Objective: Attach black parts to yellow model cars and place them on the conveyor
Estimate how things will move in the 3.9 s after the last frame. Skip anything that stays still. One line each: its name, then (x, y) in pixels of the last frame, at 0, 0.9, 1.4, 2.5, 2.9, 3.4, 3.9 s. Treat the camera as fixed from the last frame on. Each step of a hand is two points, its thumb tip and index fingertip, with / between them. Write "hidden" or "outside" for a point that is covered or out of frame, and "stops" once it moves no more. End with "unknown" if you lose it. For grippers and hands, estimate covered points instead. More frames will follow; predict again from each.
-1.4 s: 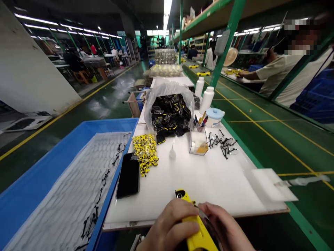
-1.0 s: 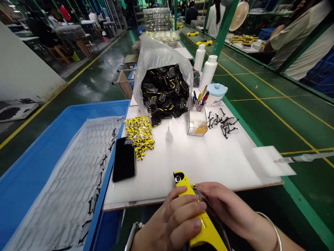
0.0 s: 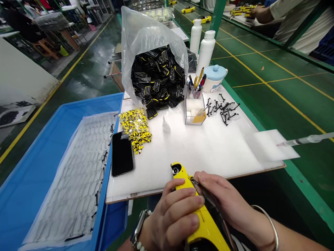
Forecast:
yellow model car with black windows: (201, 215) (216, 173) (211, 172) (205, 170) (202, 171) (204, 169) (201, 168)
left hand: (189, 234)/(198, 225) (208, 223)/(184, 204) (218, 192)/(204, 170) (198, 183)/(190, 161) (198, 184)/(187, 161) (218, 208)/(197, 171) (222, 220)/(196, 175)
right hand: (200, 175)/(199, 191) (235, 207)/(245, 163) (227, 204)/(246, 167) (223, 206)/(242, 167) (220, 207)/(237, 166) (220, 204)/(241, 166) (219, 206)/(248, 168)

